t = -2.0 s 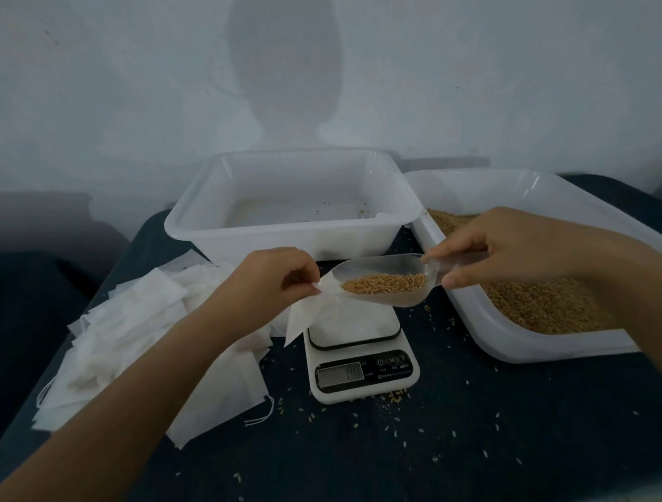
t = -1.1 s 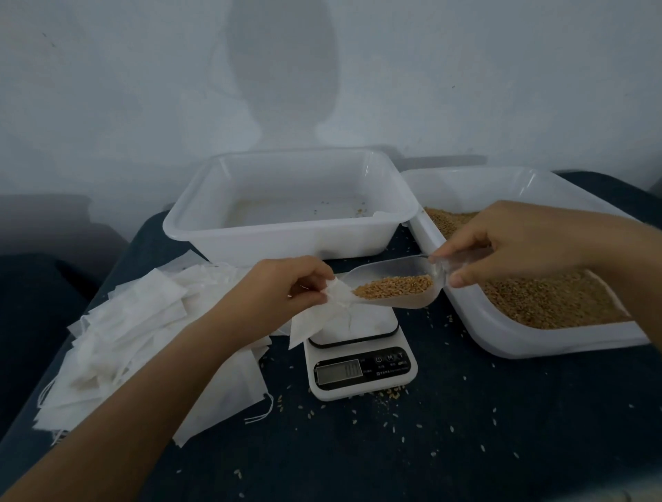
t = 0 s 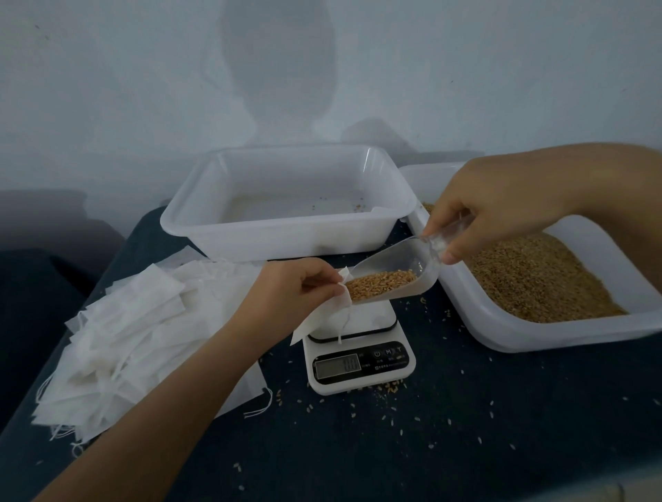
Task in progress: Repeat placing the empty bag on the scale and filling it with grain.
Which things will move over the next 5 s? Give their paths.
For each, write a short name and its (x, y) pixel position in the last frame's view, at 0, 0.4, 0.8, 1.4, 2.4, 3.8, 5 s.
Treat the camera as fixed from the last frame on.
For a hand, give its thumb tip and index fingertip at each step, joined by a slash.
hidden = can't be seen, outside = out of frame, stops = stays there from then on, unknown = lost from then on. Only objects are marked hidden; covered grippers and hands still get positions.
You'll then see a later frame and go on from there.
clear plastic scoop: (401, 268) (395, 264) (394, 261) (394, 257) (416, 225) (404, 223) (471, 248)
white drawstring filter bag: (323, 313) (320, 313) (322, 313) (325, 313) (336, 294) (338, 287) (351, 291)
left hand: (344, 288)/(350, 282) (340, 286)/(345, 283) (335, 283)/(341, 279) (336, 285)/(341, 276) (333, 254)/(335, 261) (310, 265)/(307, 269) (356, 265)/(328, 260)
right hand: (433, 262)/(416, 253) (424, 258)/(409, 248) (425, 252)/(406, 238) (426, 249)/(411, 241) (470, 219)/(445, 211) (401, 207)/(404, 227) (480, 250)/(503, 260)

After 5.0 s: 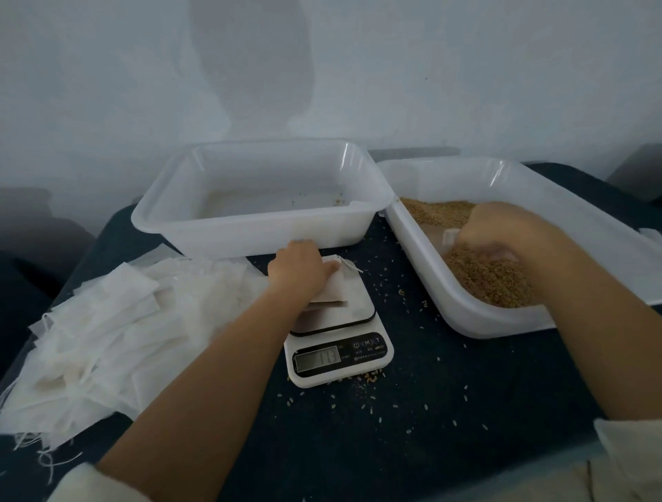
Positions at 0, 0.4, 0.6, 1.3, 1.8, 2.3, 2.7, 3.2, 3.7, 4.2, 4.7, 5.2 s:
clear plastic scoop: (445, 239) (443, 242) (434, 234) (441, 226) (443, 234) (444, 232) (423, 184) (394, 221) (396, 221) (401, 216) (397, 218) (391, 218)
white drawstring filter bag: (331, 285) (329, 276) (331, 270) (327, 270) (316, 278) (322, 279) (312, 280) (306, 291) (305, 290) (318, 296) (319, 298) (285, 248)
left hand: (336, 258)/(307, 255) (324, 240)/(321, 246) (328, 239)/(328, 241) (320, 243)/(318, 251) (312, 249)/(321, 240) (319, 253)/(323, 250) (305, 253)/(306, 240) (306, 266)/(301, 268) (300, 266)/(300, 267) (313, 268)/(312, 270) (311, 284)/(311, 273) (272, 232)/(282, 227)
right hand: (453, 241)/(475, 250) (459, 237)/(479, 242) (445, 232)/(458, 242) (455, 228)/(467, 234) (455, 237)/(471, 245) (458, 230)/(473, 241) (462, 201)/(458, 195) (455, 237)/(431, 225) (457, 238)/(434, 225) (463, 235)/(441, 222) (458, 236)/(432, 221) (450, 236)/(426, 220)

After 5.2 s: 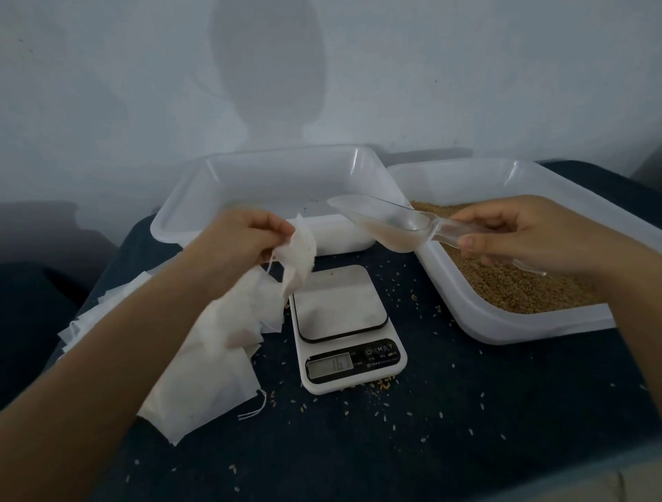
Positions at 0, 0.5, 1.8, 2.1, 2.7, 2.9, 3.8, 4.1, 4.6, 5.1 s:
clear plastic scoop: (401, 225) (406, 256) (390, 275) (386, 275) (385, 267) (384, 265) (383, 257) (380, 253) (375, 248) (386, 262)
white drawstring filter bag: (297, 256) (322, 289) (334, 296) (334, 295) (335, 296) (334, 296) (333, 291) (332, 288) (332, 287) (324, 285)
left hand: (284, 240)/(293, 236) (320, 271)/(330, 266) (328, 268)/(335, 265) (322, 267)/(328, 273) (323, 268)/(333, 268) (321, 266)/(334, 265) (321, 265)/(336, 255) (319, 262)/(335, 251) (317, 265)/(333, 253) (311, 260)/(328, 249)
right hand: (462, 242)/(437, 226) (482, 265)/(447, 253) (425, 257)/(412, 257) (420, 255)/(412, 255) (408, 247)/(405, 245) (408, 244)/(404, 238) (403, 233)/(403, 229) (399, 230)/(401, 226) (394, 222)/(396, 218) (436, 247)/(417, 247)

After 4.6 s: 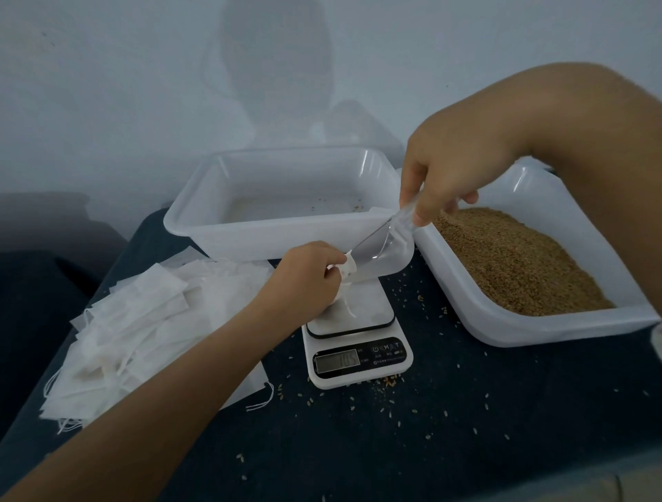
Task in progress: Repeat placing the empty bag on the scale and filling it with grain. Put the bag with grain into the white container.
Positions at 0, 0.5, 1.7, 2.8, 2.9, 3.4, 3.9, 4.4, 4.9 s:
clear plastic scoop: (388, 246) (398, 260) (456, 199) (447, 235) (447, 236) (445, 233) (446, 235) stops
white drawstring filter bag: (342, 284) (334, 282) (367, 306) (345, 224) (318, 176) (328, 208) hidden hidden hidden
white drawstring filter bag: (249, 383) (249, 383) (249, 383) (249, 383) (249, 383) (249, 383) (249, 383) (213, 384) (211, 390)
left hand: (327, 262)/(343, 251) (322, 257)/(338, 247) (319, 255)/(313, 220) (332, 186)/(330, 206) (304, 139)/(308, 160) (329, 198)/(332, 198) (321, 179)/(323, 180) (247, 357)/(248, 323) (241, 364)/(239, 339)
right hand: (407, 222)/(409, 218) (449, 247)/(428, 247) (512, 225)/(492, 210) (452, 244)/(466, 253) (449, 248)/(460, 258) (442, 253)/(451, 265) (445, 249)/(457, 269) (447, 254)/(461, 264) (283, 307)/(277, 288)

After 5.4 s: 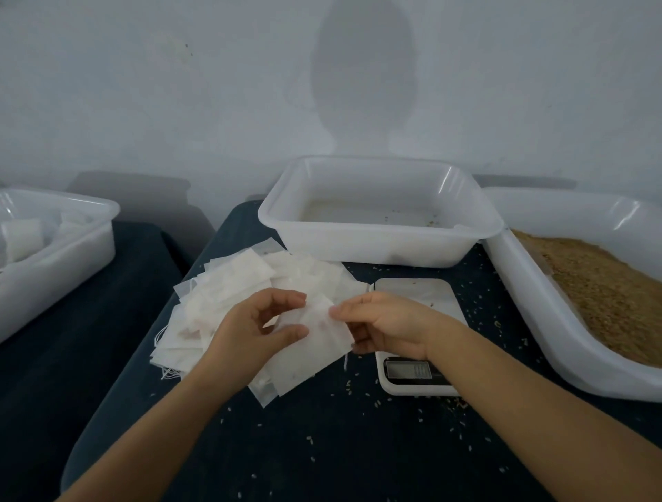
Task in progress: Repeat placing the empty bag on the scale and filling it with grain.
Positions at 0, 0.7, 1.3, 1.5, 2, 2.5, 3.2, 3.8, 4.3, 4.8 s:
clear plastic scoop: (542, 269) (542, 269) (542, 269) (542, 269) (542, 269) (536, 259) (592, 286) (562, 273) (566, 273) (564, 264)
white drawstring filter bag: (307, 345) (362, 309) (444, 297) (455, 304) (458, 305) (479, 284) (475, 279) (461, 282) (459, 287) (448, 288)
left hand: (308, 330)/(306, 307) (354, 289)/(341, 276) (439, 307)/(428, 282) (440, 309)/(429, 295) (446, 291)/(439, 287) (469, 283)/(449, 284) (449, 268)/(454, 261) (441, 269)/(442, 264) (439, 275)/(442, 270) (433, 270)/(436, 262)
right hand: (323, 319)/(320, 325) (359, 290)/(374, 300) (419, 281)/(433, 260) (440, 280)/(446, 262) (458, 281)/(459, 272) (557, 303)/(561, 297) (621, 279)/(633, 275) (569, 267)/(593, 280) (579, 275)/(600, 283) (582, 271)/(592, 286)

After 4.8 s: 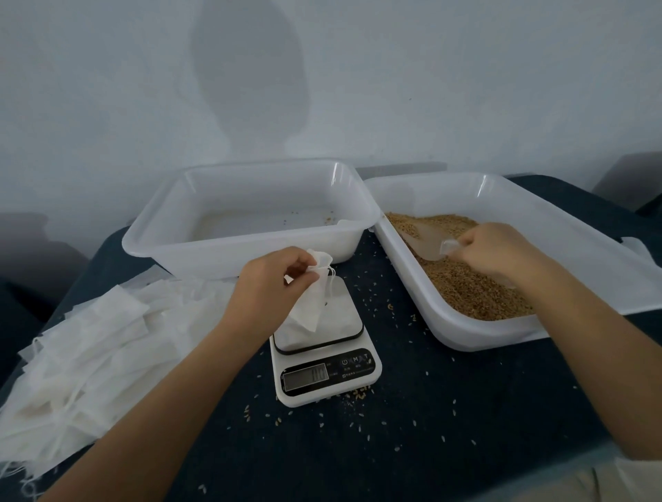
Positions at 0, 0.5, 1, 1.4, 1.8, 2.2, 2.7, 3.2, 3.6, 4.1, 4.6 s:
clear plastic scoop: (430, 243) (423, 250) (435, 250) (434, 244) (424, 207) (366, 252) (371, 285) (372, 289) (372, 284) (368, 275) (370, 269)
white drawstring filter bag: (312, 293) (312, 299) (311, 298) (308, 295) (299, 292) (282, 294) (292, 307) (297, 312) stops
left hand: (314, 272)/(315, 265) (315, 278)/(318, 276) (310, 277)/(315, 274) (307, 275)/(312, 270) (306, 272)/(307, 269) (288, 275)/(283, 271) (295, 286)/(293, 280) (300, 299)/(303, 291) (308, 290)/(314, 286) (314, 292)/(315, 290) (317, 290)/(317, 288)
right hand: (445, 246)/(457, 257) (426, 245)/(446, 254) (443, 245)/(462, 250) (449, 246)/(462, 255) (455, 223)/(453, 203) (415, 264)/(395, 239) (424, 288)/(396, 272) (425, 289)/(398, 275) (421, 279)/(397, 270) (411, 264)/(394, 258) (410, 254)/(396, 249)

